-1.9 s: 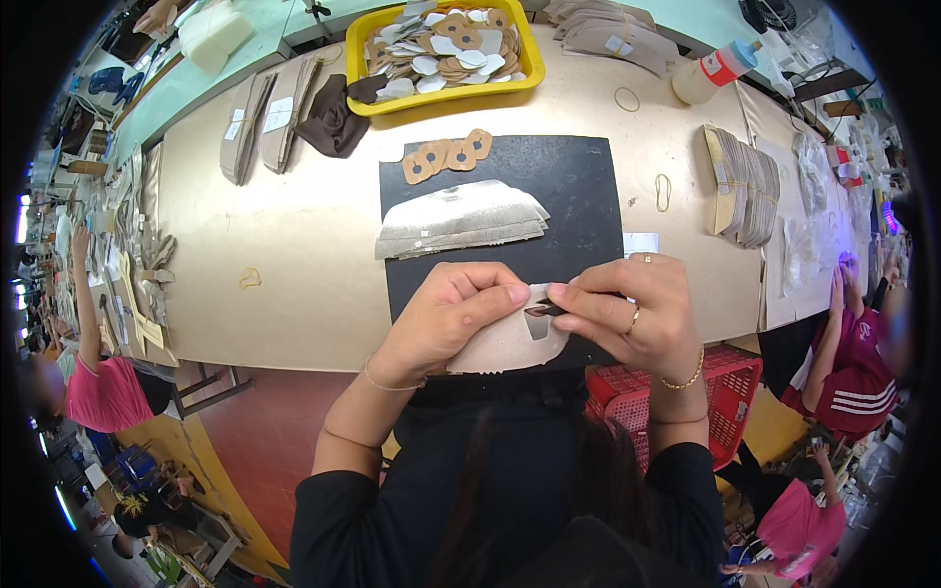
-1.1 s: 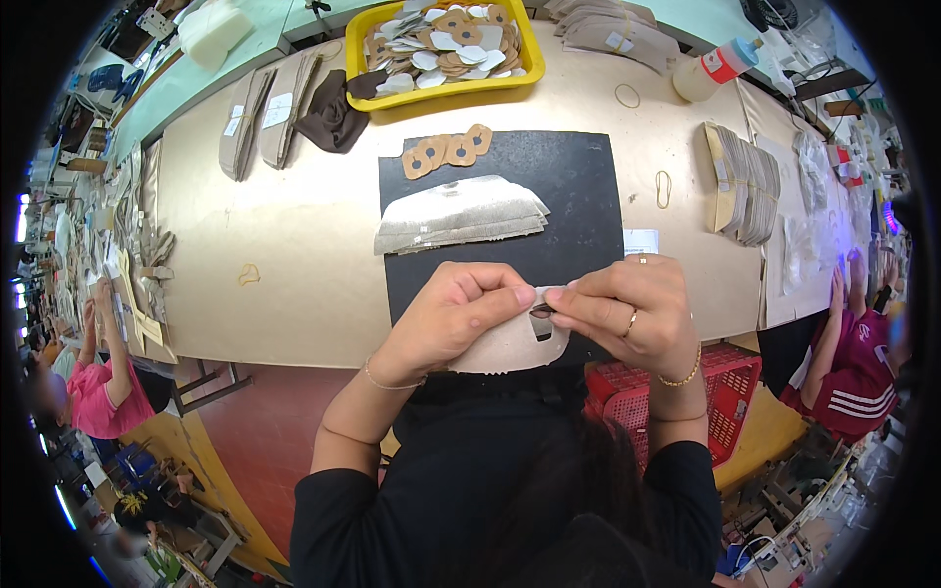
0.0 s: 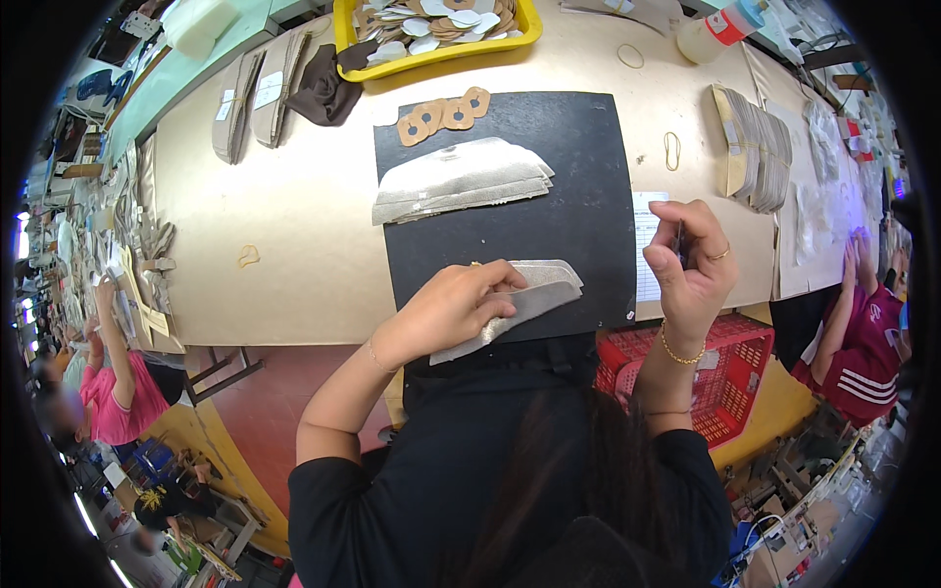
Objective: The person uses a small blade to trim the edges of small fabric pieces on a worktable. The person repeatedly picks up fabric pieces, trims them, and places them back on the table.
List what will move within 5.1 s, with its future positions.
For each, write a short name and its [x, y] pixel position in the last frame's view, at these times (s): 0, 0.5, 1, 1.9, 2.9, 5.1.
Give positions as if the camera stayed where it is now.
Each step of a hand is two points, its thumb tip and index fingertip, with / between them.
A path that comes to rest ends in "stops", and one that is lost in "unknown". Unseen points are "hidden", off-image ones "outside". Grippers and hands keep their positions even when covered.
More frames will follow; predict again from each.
small dark thread snips: [679, 244] [671, 244] [635, 250] [572, 340] [575, 261] [592, 255]
beige fabric piece with cutout: [507, 313] [505, 291] stops
beige fabric piece with cutout: [456, 163] [456, 163] [478, 163] [525, 249] [520, 253] [539, 247]
left hand: [508, 307]/[509, 289] [467, 212]/[450, 189] [452, 196]/[442, 186] [511, 240]/[522, 213] [524, 255]/[546, 236] [521, 260]/[537, 234]
right hand: [628, 248]/[651, 207] [620, 246]/[642, 209] [590, 250]/[608, 217] [530, 346]/[535, 320] [558, 281]/[571, 246] [570, 265]/[593, 235]

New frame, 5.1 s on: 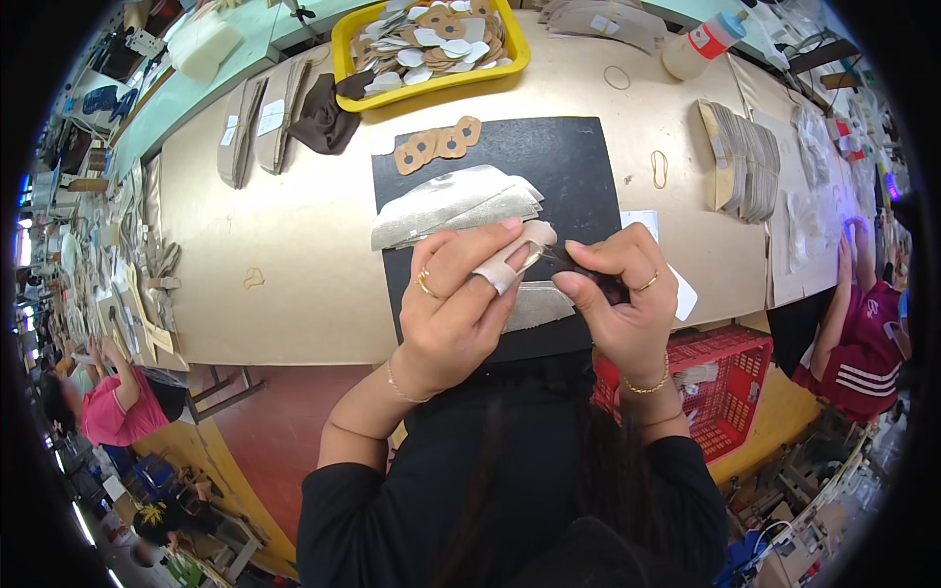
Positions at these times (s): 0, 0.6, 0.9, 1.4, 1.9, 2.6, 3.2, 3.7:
small dark thread snips: [576, 266] [572, 258] [568, 271] [561, 288] [562, 296] stops
beige fabric piece with cutout: [515, 257] [511, 246] [508, 262] [505, 285] [499, 288] [507, 296] [495, 331] [490, 341]
left hand: [511, 273]/[523, 248] [496, 273]/[521, 245] [500, 286]/[529, 273] [508, 305]/[538, 295] [505, 308]/[542, 299] [503, 315]/[539, 307] [515, 338]/[535, 325] [509, 347]/[531, 324]
right hand: [555, 276]/[576, 247] [552, 268]/[570, 245] [553, 293]/[569, 252] [556, 311]/[568, 273] [557, 315]/[569, 279] [554, 314]/[565, 281] [562, 313]/[567, 277] [553, 328]/[562, 285]

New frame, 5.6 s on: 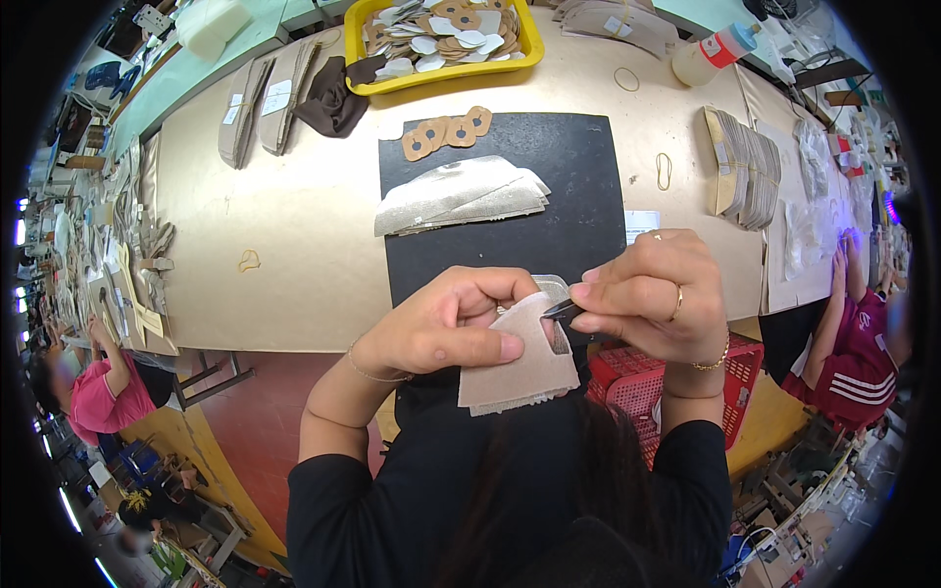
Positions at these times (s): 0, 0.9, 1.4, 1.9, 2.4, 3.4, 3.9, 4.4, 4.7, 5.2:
small dark thread snips: [566, 310] [568, 312] [603, 286] [593, 285] [628, 254] [582, 274] [565, 288] [566, 281] [563, 280] [565, 273]
beige fabric piece with cutout: hidden [518, 362] [501, 299] [531, 309] stops
beige fabric piece with cutout: [451, 184] [451, 184] [451, 184] [463, 181] [463, 264] [521, 293] [515, 287] [520, 283] stops
right hand: [574, 326]/[584, 298] [576, 328]/[588, 302] [592, 304]/[614, 277] [583, 304]/[598, 271] [573, 288]/[598, 206] [556, 300]/[572, 255] [559, 310]/[563, 272] [559, 302]/[566, 267] [559, 298]/[566, 266] [564, 288]/[573, 257]

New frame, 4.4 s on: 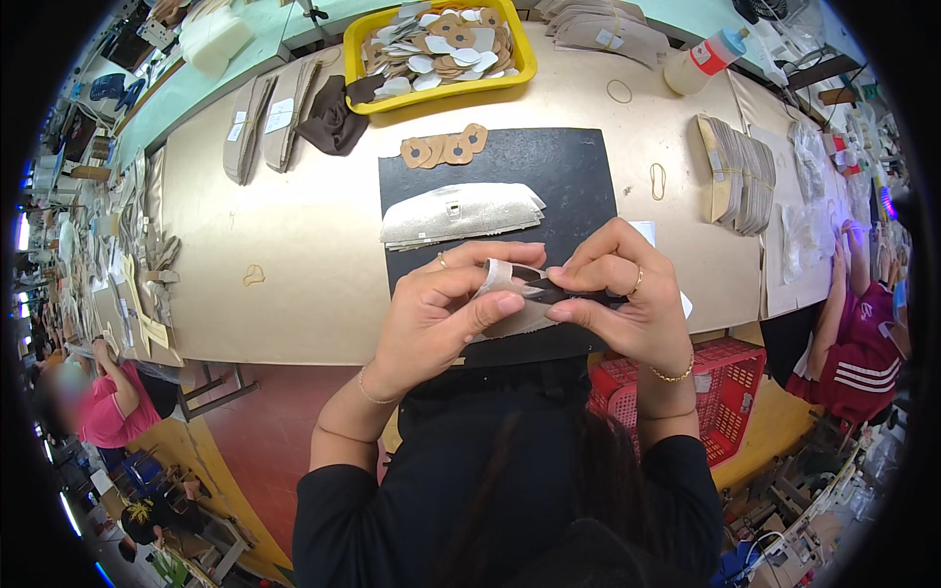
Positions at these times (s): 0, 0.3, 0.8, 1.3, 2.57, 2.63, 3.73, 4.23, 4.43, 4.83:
small dark thread snips: [559, 291] [556, 290] [557, 284] [558, 269] [571, 283] [570, 283] hidden [553, 302] [556, 302] [561, 300]
beige fabric piece with cutout: [507, 293] [510, 293] [512, 288] [514, 255] [506, 280] [504, 280] [488, 308] [495, 307] [496, 307] [503, 339]
left hand: [519, 301]/[528, 293] [521, 303]/[535, 287] [523, 311]/[530, 289] [511, 277]/[515, 257] [499, 288]/[515, 270] [497, 292]/[517, 274] [502, 313]/[523, 304] [499, 319]/[524, 311] [497, 321]/[522, 313] [502, 346]/[517, 335]
right hand: [552, 311]/[558, 277] [552, 308]/[558, 277] [557, 298]/[565, 268] [529, 293]/[552, 256] [544, 301]/[562, 270] [546, 307]/[563, 271] unknown

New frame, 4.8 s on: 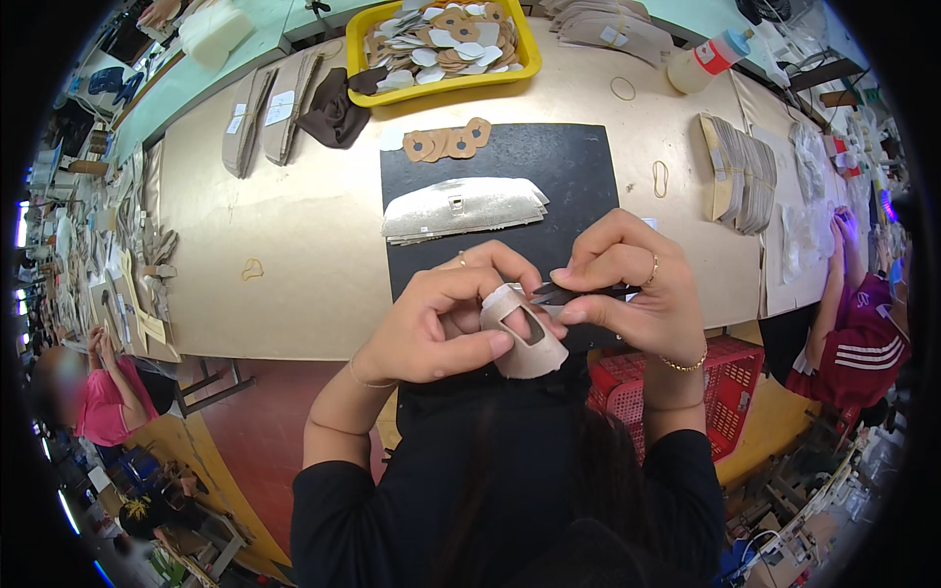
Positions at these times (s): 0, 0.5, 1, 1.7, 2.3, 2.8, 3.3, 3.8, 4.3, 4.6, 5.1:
small dark thread snips: [568, 295] [548, 310] [552, 313] [558, 308] [551, 314] [552, 319] [549, 324] [553, 333] [573, 311] [606, 294] [606, 282]
beige fabric piece with cutout: [522, 335] [518, 354] [521, 363] [512, 370] [506, 369] [503, 373] [500, 377] [499, 387] [489, 374] [500, 324] [523, 340]
left hand: [508, 342]/[523, 331] [507, 351]/[522, 345] [516, 351]/[530, 346] [513, 344]/[537, 337] [519, 338]/[539, 332] [529, 345]/[541, 346] [522, 359]/[529, 356] [519, 366]/[527, 361] [509, 339]/[516, 350] [478, 324]/[490, 312] [451, 225]/[438, 190]
right hand: [559, 320]/[562, 285] [551, 334]/[555, 296] [559, 332]/[560, 297] [564, 327]/[571, 294] [563, 330]/[574, 302] [566, 333]/[576, 310] [563, 339]/[575, 315] [566, 350]/[579, 321] [578, 333]/[588, 306] [596, 315]/[606, 283] [581, 303]/[593, 271]

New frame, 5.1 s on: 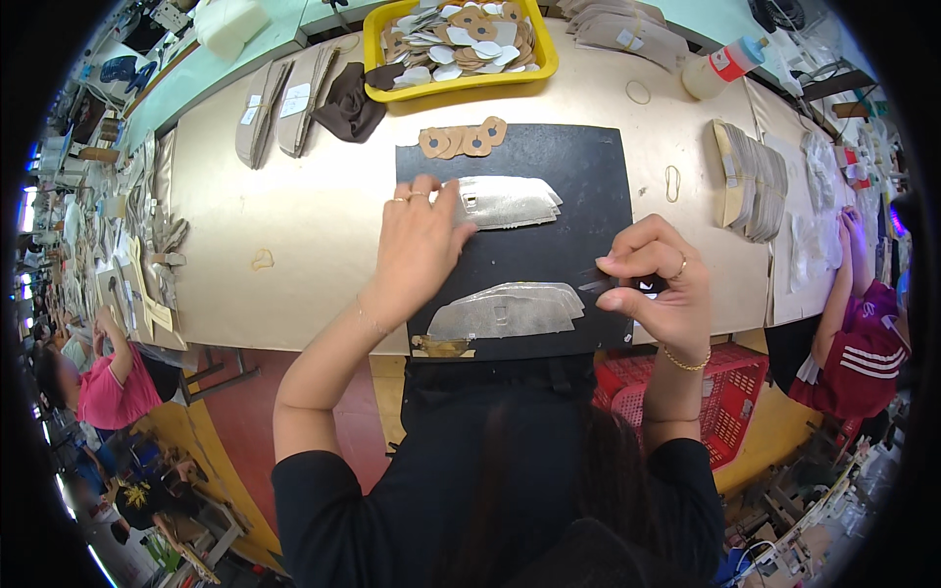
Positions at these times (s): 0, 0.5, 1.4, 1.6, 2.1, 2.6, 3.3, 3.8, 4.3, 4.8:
small dark thread snips: [617, 284] [626, 272] [621, 273] [596, 269] [585, 264] [586, 269] [586, 274] [586, 273] [609, 258] [596, 258]
beige fabric piece with cutout: [476, 198] [485, 197] [557, 293] [553, 304] [564, 289] [561, 294] [566, 295] [569, 298] [569, 251] [580, 260]
left hand: [464, 222]/[452, 187] [468, 231]/[457, 223] [539, 267]/[544, 248] [535, 277]/[541, 264] [544, 278]/[554, 271] [541, 293]/[551, 279] [548, 297]/[549, 291] [550, 300]/[552, 294] [521, 267]/[530, 246] [531, 270]/[535, 261]
right hand: [592, 304]/[605, 272] [592, 300]/[607, 251] [577, 309]/[603, 261] [575, 294]/[597, 250] [579, 283]/[593, 252] [578, 290]/[595, 255] [583, 293]/[595, 263] [582, 289]/[593, 262] [582, 273]/[605, 241] [572, 272]/[599, 246]

